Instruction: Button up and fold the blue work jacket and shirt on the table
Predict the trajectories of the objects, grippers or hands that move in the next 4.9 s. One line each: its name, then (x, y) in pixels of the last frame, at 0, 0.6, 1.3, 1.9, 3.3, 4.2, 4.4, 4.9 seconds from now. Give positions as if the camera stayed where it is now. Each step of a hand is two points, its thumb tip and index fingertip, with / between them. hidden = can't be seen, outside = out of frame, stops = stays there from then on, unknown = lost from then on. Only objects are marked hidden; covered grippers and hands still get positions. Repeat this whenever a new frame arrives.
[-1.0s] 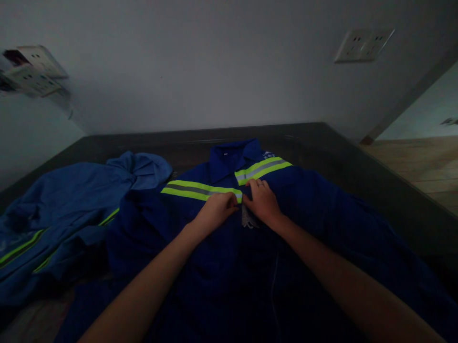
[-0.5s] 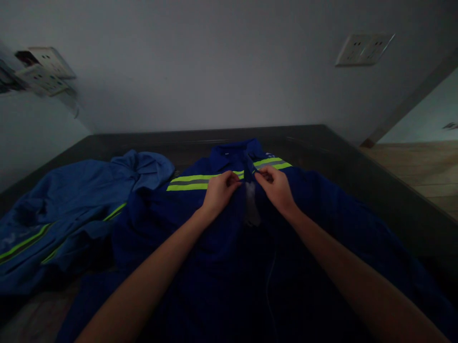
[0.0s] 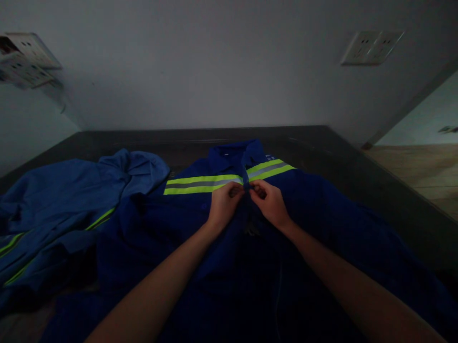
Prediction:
left hand: (242, 193)/(244, 191) (243, 191)/(244, 189) (244, 190)/(244, 190) (243, 189)/(244, 189) (243, 191)/(239, 201) (240, 190)/(238, 198) (240, 189)/(239, 197) (243, 191)/(242, 194)

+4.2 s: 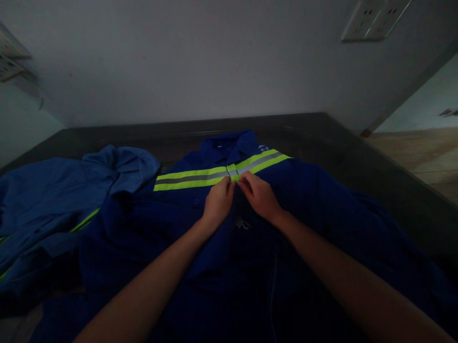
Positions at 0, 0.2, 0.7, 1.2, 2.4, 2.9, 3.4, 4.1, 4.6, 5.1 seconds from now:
dark blue work jacket with reflective stripes: (241, 246) (241, 246) (242, 246) (242, 245) (246, 259) (242, 259) (249, 287) (255, 336) (246, 291) (240, 248)
left hand: (233, 183)/(231, 191) (233, 182)/(232, 190) (236, 184)/(235, 187) (234, 177)/(233, 180) (227, 174)/(227, 167) (220, 231)/(226, 221) outside unknown
right hand: (238, 183)/(240, 187) (239, 182)/(241, 189) (241, 178)/(246, 186) (242, 177)/(245, 184) (256, 233)/(257, 221) (257, 219)/(254, 213) outside unknown

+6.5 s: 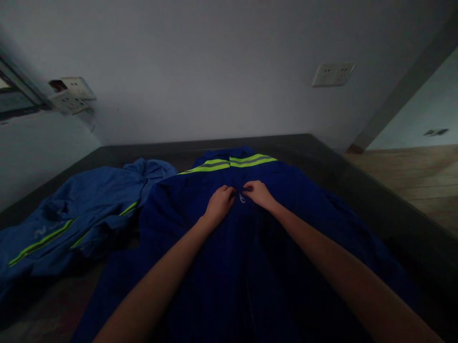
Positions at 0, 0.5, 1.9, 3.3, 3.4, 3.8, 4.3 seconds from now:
left hand: (234, 199)/(236, 195) (234, 191)/(236, 192) (237, 189)/(239, 189) (238, 188)/(239, 189) stops
right hand: (244, 193)/(242, 191) (244, 188)/(241, 185) (244, 186)/(242, 185) (244, 186)/(242, 185) (244, 187)/(241, 185) (244, 185)/(239, 185) (248, 179)/(242, 184)

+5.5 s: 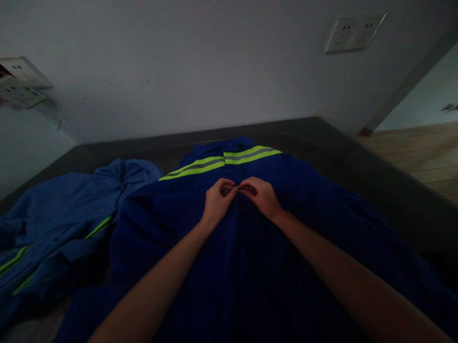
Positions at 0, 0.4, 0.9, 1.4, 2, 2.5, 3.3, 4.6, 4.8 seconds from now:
dark blue work jacket with reflective stripes: (239, 235) (238, 236) (237, 234) (238, 235) (238, 236) (238, 238) (246, 252) (245, 258) (245, 254)
left hand: (238, 188)/(235, 186) (235, 188)/(229, 182) (235, 187)/(230, 182) (234, 186)/(228, 180) (234, 189)/(232, 180) (233, 190)/(233, 182) (232, 228)/(237, 228) (237, 242)/(240, 241) (238, 243)/(240, 242)
right hand: (239, 189)/(239, 190) (238, 192)/(237, 194) (235, 187)/(241, 195) (235, 188)/(239, 194) (238, 185)/(241, 192) (238, 181)/(243, 190) (249, 235)/(251, 234) (251, 241)/(247, 239) (251, 240)/(249, 240)

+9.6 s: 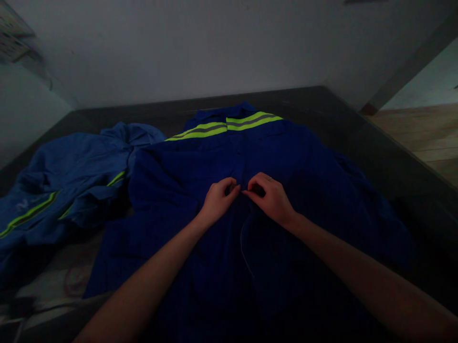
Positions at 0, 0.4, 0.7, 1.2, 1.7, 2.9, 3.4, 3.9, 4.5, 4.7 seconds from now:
left hand: (239, 187)/(237, 191) (239, 187)/(236, 193) (239, 187)/(237, 194) (237, 186)/(237, 194) (240, 187)/(240, 193) (243, 186)/(234, 193) (240, 188)/(240, 184) (238, 195)/(241, 180) stops

